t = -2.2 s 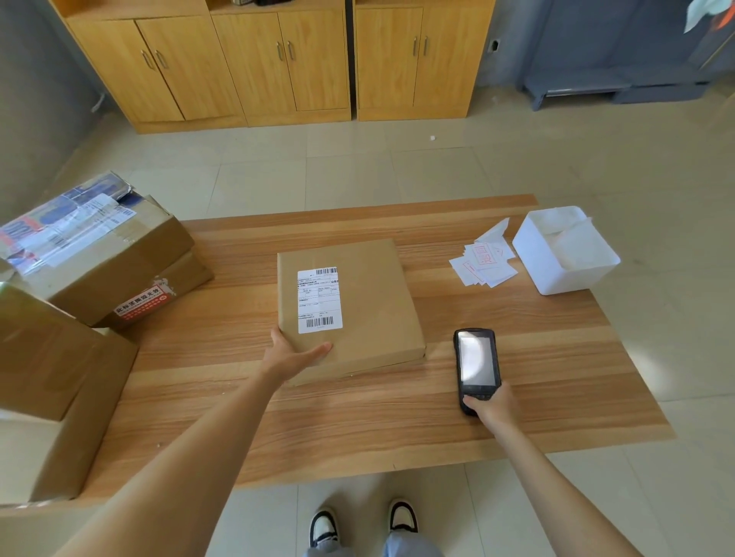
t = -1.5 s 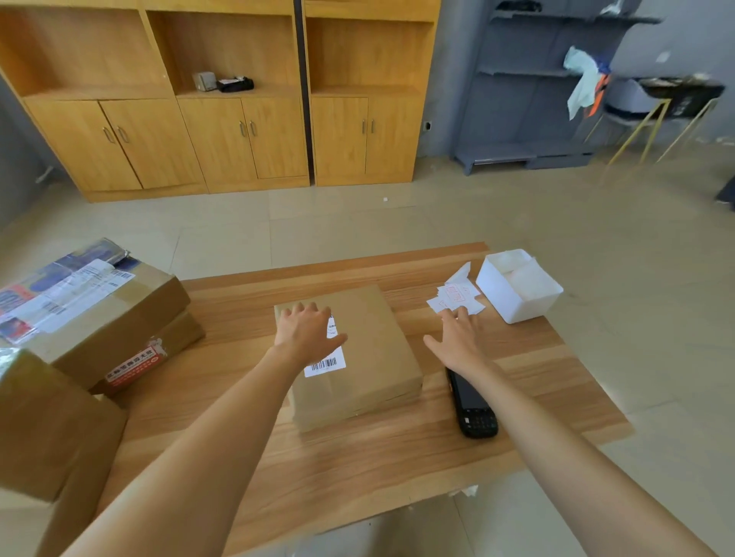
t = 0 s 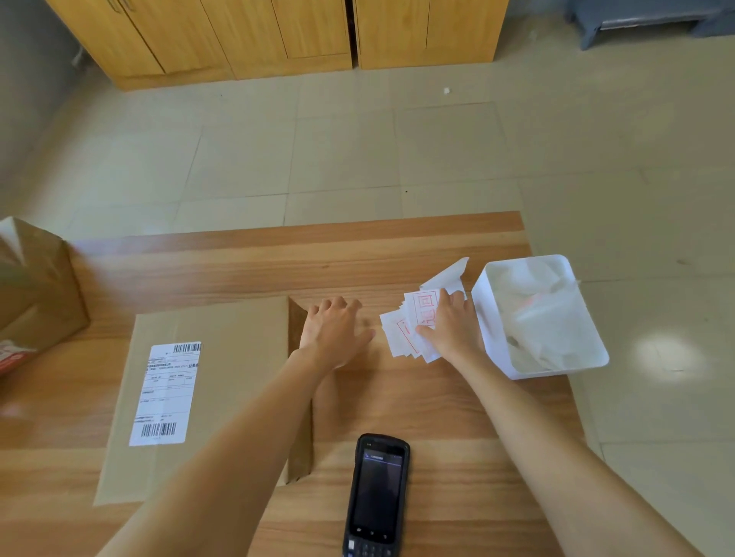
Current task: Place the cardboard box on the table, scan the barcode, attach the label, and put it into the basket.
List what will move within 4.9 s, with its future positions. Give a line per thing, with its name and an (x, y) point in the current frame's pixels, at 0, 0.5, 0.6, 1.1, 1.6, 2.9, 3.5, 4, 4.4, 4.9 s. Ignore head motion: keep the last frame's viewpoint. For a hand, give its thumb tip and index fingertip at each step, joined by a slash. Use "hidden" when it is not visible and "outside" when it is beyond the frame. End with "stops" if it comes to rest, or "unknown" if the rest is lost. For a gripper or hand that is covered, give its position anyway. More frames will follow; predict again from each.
white label with red stamp: (426, 309) (421, 308) (423, 306) (432, 297) (423, 300) (197, 406) (200, 417) (208, 377) (209, 339) (236, 312)
left hand: (373, 326)/(358, 301) (370, 328)/(354, 300) (369, 328)/(352, 301) (370, 328)/(353, 296) (379, 305)/(359, 274) (178, 362)/(190, 354) (204, 340)/(201, 343) (210, 323)/(212, 322) (223, 304)/(225, 305) (207, 278)/(202, 287)
right hand: (418, 324)/(441, 298) (432, 318)/(438, 307) (432, 315)/(435, 305) (446, 299)/(437, 295) (439, 290)/(430, 295) (178, 361)/(195, 345) (175, 361)/(169, 354) (216, 356)/(203, 340) (218, 337)/(242, 338) (288, 333)/(294, 337)

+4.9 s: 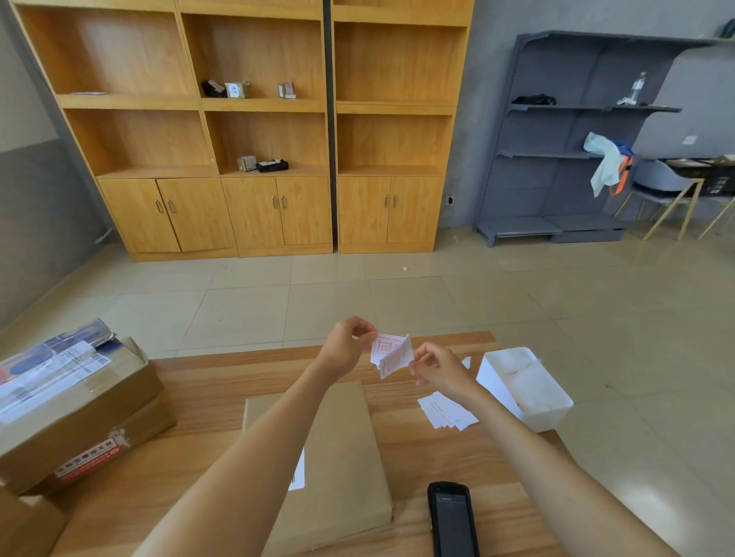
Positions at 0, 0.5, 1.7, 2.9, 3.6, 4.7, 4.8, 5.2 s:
white label with red stamp: (388, 349) (385, 341) (398, 356) (377, 339) (339, 387) (342, 482) stops
white label with red stamp: (396, 361) (406, 361) (455, 389) (456, 418) stops
left hand: (371, 333)/(374, 335) (361, 325)/(365, 327) (374, 344)/(377, 344) (369, 348)/(361, 350) (316, 387)/(314, 387) (318, 484)/(308, 482) stops
right hand: (409, 364)/(413, 366) (426, 367)/(429, 371) (471, 388)/(473, 390) (378, 356)/(381, 356) (350, 378)/(349, 373) (364, 471)/(359, 466) stops

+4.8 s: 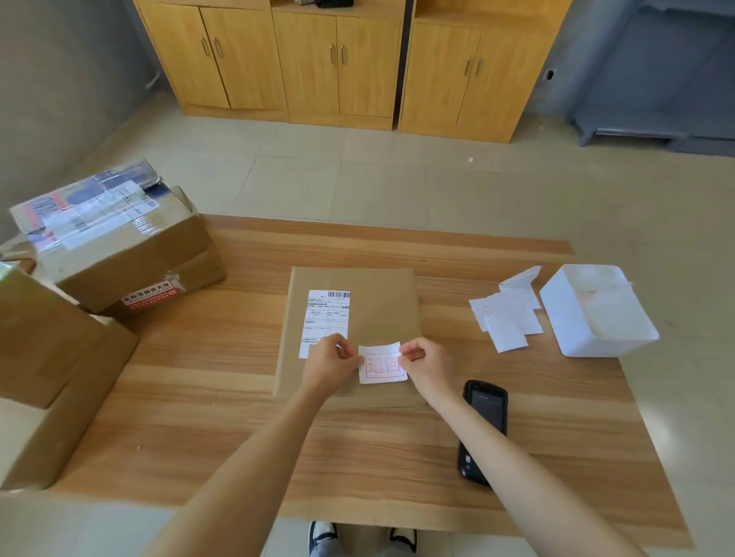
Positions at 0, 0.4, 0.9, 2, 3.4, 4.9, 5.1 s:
plain brown cardboard box: (350, 333) (350, 333) (350, 333) (350, 333) (331, 301) outside outside
white label with red stamp: (382, 363) (381, 365) hidden (380, 364) (371, 333) outside outside
left hand: (359, 360)/(351, 359) (357, 356)/(351, 357) (370, 372)/(375, 333) (333, 348)/(311, 322) (281, 288)/(274, 306) unknown
right hand: (404, 359)/(400, 354) (403, 358)/(398, 354) (375, 387)/(378, 346) (410, 346)/(432, 328) (373, 287)/(385, 287) outside outside

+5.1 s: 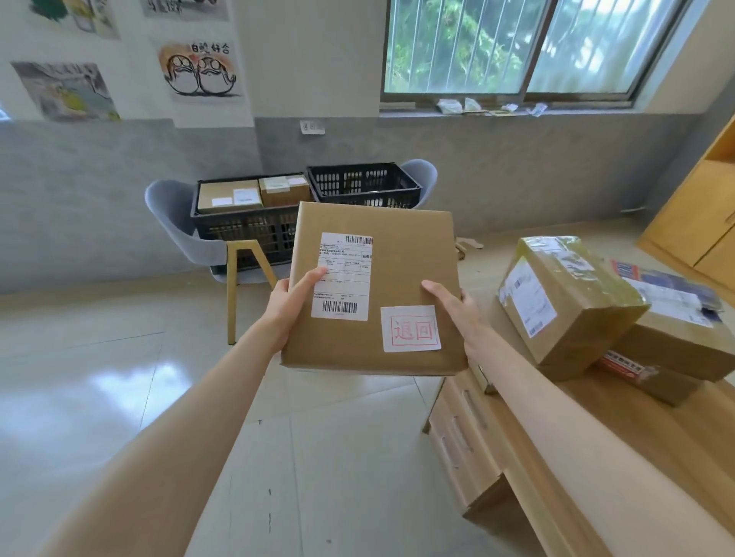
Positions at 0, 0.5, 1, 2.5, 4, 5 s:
plain brown cardboard box: (374, 287) (354, 228) (357, 182) (359, 136) (344, 199) (342, 214)
white label with red stamp: (410, 328) (382, 253) (379, 198) (373, 143) (356, 205) (355, 220)
left hand: (323, 267)/(305, 281) (313, 212)/(300, 231) (323, 169)/(311, 187) (340, 127)/(333, 144) (328, 198)/(319, 205) (328, 215)/(317, 220)
right hand: (421, 280)/(436, 285) (389, 219)/(402, 229) (384, 171)/(396, 182) (375, 131)/(384, 141) (357, 195)/(364, 203) (353, 212)/(362, 216)

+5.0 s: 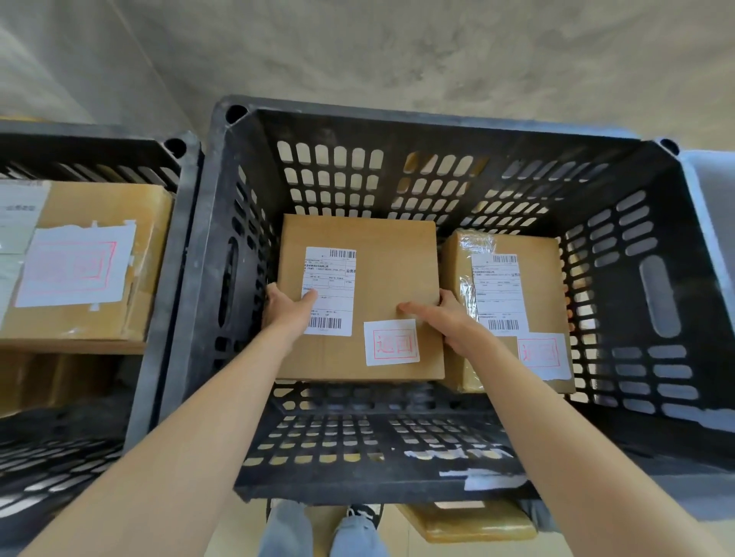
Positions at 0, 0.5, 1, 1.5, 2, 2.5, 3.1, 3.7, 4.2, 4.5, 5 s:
left hand: (311, 288)/(277, 284) (374, 225)/(342, 199) unknown
right hand: (397, 305)/(430, 293) (451, 245)/(498, 201) unknown

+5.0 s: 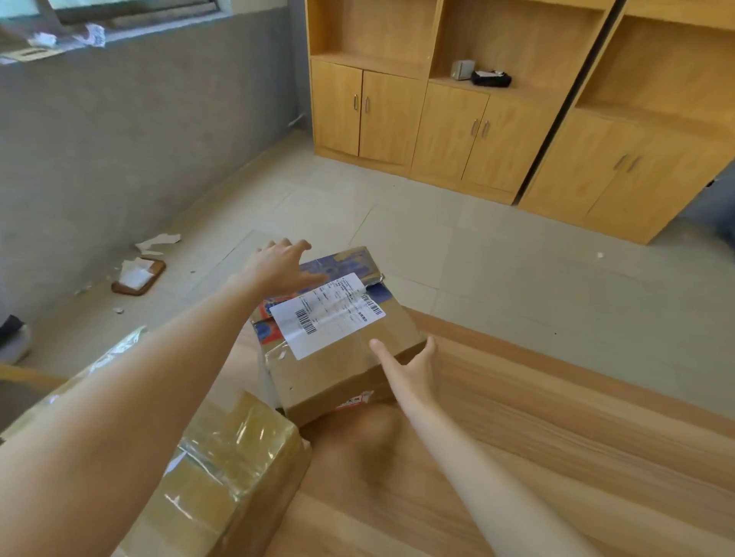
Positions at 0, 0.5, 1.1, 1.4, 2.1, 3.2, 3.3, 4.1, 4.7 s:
cardboard box with blue and orange print: (335, 331) (336, 332) (447, 321) (593, 428) outside outside outside outside outside
left hand: (326, 276)/(308, 243) (335, 283)/(315, 276) (438, 279)/(394, 252) (571, 382)/(488, 342) (594, 532)/(522, 496) outside/(525, 549) outside/(520, 545) outside outside
right hand: (374, 340)/(433, 332) (347, 342)/(424, 347) (481, 324)/(537, 325) (646, 429)/(691, 407) outside/(686, 533) outside outside outside outside

